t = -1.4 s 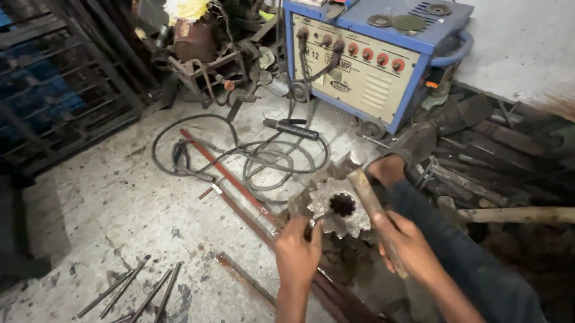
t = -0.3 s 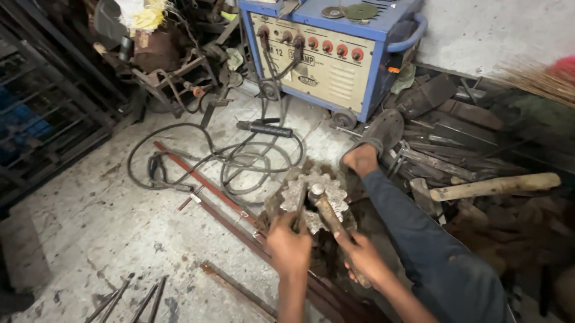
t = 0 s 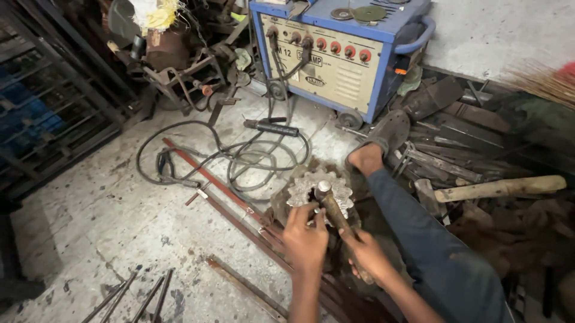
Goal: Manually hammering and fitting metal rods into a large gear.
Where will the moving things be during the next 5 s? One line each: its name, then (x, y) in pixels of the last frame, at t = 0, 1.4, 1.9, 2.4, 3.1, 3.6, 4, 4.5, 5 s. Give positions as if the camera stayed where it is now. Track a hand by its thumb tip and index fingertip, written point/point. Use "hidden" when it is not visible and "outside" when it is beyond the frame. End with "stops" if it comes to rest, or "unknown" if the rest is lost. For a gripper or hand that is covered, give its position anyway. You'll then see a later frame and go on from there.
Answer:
wooden-handled hammer: (338, 220) (341, 224) (341, 223) (340, 223) (341, 223) (344, 214) (346, 177) (352, 158) (339, 214)
short steel rod: (315, 206) (305, 206) (305, 205) (306, 205) (305, 207) (305, 196) (309, 197) (306, 210) (296, 222)
left hand: (319, 210)/(314, 204) (309, 210)/(306, 206) (311, 210)/(304, 207) (307, 212)/(304, 207) (310, 214)/(296, 205) (302, 218)/(292, 217) (301, 222)/(301, 226) (301, 235)/(294, 237) (278, 250)/(278, 249)
right hand: (343, 231)/(341, 239) (342, 232)/(342, 235) (342, 232)/(341, 238) (342, 233)/(341, 237) (343, 231)/(341, 238) (346, 223)/(345, 228) (350, 198)/(346, 196) (353, 182)/(347, 185) (338, 218)/(341, 230)

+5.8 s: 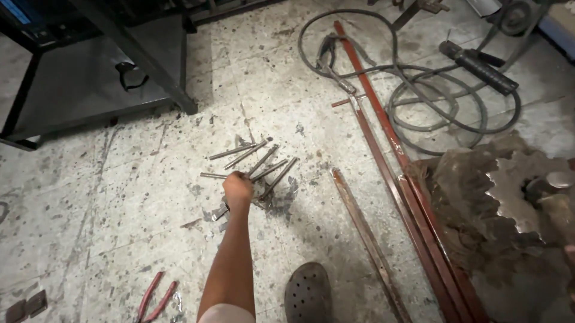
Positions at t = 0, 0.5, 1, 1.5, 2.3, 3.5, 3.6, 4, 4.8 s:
wooden-handled hammer: (561, 211) (553, 211) (546, 235) (555, 240) (560, 240) (555, 239) (551, 237) (572, 237) outside
short steel rod: (279, 178) (282, 175) (475, 211) (519, 211) (526, 209) (491, 209) (481, 199) (502, 179) (495, 186)
left hand: (246, 175)/(243, 175) (272, 189)/(270, 188) (475, 241)/(480, 240) (525, 227)/(528, 221) (524, 223)/(528, 214) (501, 227)/(496, 226) (479, 223)/(480, 230) (498, 199)/(485, 203) (485, 206)/(474, 208)
right hand: (555, 246)/(561, 270) (550, 243)/(555, 277) (551, 251)/(537, 256) (560, 254)/(536, 258) (563, 254)/(540, 254) (562, 253)/(542, 251) (557, 251)/(530, 265) outside/(543, 272) outside

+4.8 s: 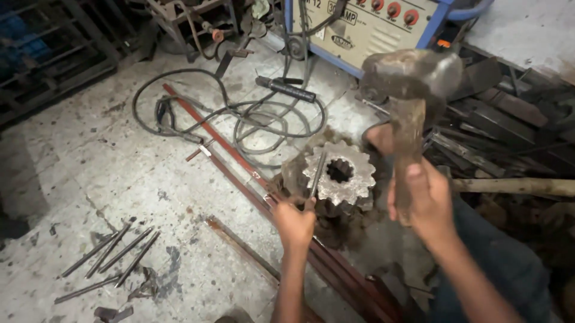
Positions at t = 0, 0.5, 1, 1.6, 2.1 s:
wooden-handled hammer: (407, 133) (400, 133) (370, 205) (373, 203) (386, 175)
short steel rod: (317, 177) (321, 185) (316, 190) (328, 171) (319, 171)
left hand: (313, 198)/(308, 203) (315, 207)/(311, 211) (313, 199)/(305, 201) (320, 170)/(302, 164) (313, 190)/(310, 202)
right hand: (408, 166)/(390, 180) (411, 160)/(395, 172) (380, 213)/(381, 240) (385, 205)/(378, 230) (400, 198)/(386, 202)

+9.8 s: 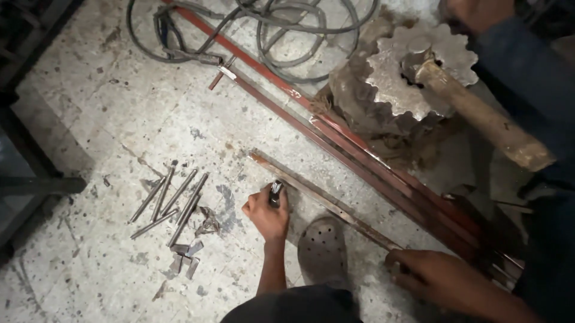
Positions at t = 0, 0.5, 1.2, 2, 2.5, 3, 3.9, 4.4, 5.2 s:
wooden-handled hammer: (472, 108) (472, 108) (472, 108) (472, 108) (472, 108) (472, 108) (472, 108) (469, 119) (481, 117)
bunch of small flat metal plates: (275, 192) (281, 189) (280, 191) (279, 191) (282, 193) (287, 199) (277, 202) stops
small flat metal plate: hidden hidden hidden hidden hidden (278, 186) (259, 192) (410, 106) (415, 103)
left hand: (285, 190)/(274, 184) (283, 188)/(273, 184) (281, 195)/(275, 187) (281, 196)/(274, 189) (285, 197)/(274, 187) (280, 194)/(270, 187) (260, 195)/(256, 182) (396, 114)/(394, 108) (412, 113)/(413, 88)
right hand: (395, 281)/(389, 266) (398, 283)/(393, 270) (403, 288)/(396, 270) (404, 287)/(398, 269) (402, 284)/(396, 267) (407, 284)/(396, 265) (504, 140)/(548, 85) (459, 144)/(482, 109) (474, 142)/(492, 109)

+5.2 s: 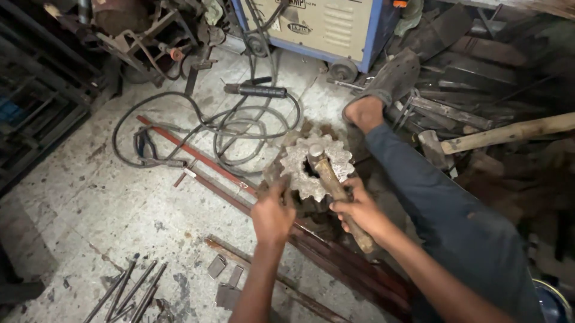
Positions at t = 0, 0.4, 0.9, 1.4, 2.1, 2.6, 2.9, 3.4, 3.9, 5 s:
wooden-handled hammer: (336, 192) (365, 191) (364, 186) (359, 183) (380, 156) (365, 158) (352, 170) (357, 167) (355, 170) (355, 192)
small flat metal plate: (287, 187) (310, 182) (314, 181) (314, 177) (315, 176) (314, 174) (313, 176) (313, 175) (313, 176) (307, 185)
left hand: (287, 192)/(285, 178) (301, 184)/(283, 167) (305, 179)/(276, 170) (308, 177)/(269, 177) (308, 178)/(273, 177) (306, 178)/(272, 176) (305, 176)/(268, 177) (306, 178)/(271, 177) (305, 177)/(269, 181) (314, 187)/(299, 174)
right hand: (332, 207)/(343, 186) (358, 211)/(361, 184) (369, 204)/(367, 176) (360, 196)/(358, 177) (366, 190)/(370, 166) (359, 194)/(367, 159) (355, 188)/(358, 165) (355, 188)/(359, 163) (352, 190)/(357, 168) (357, 199)/(355, 182)

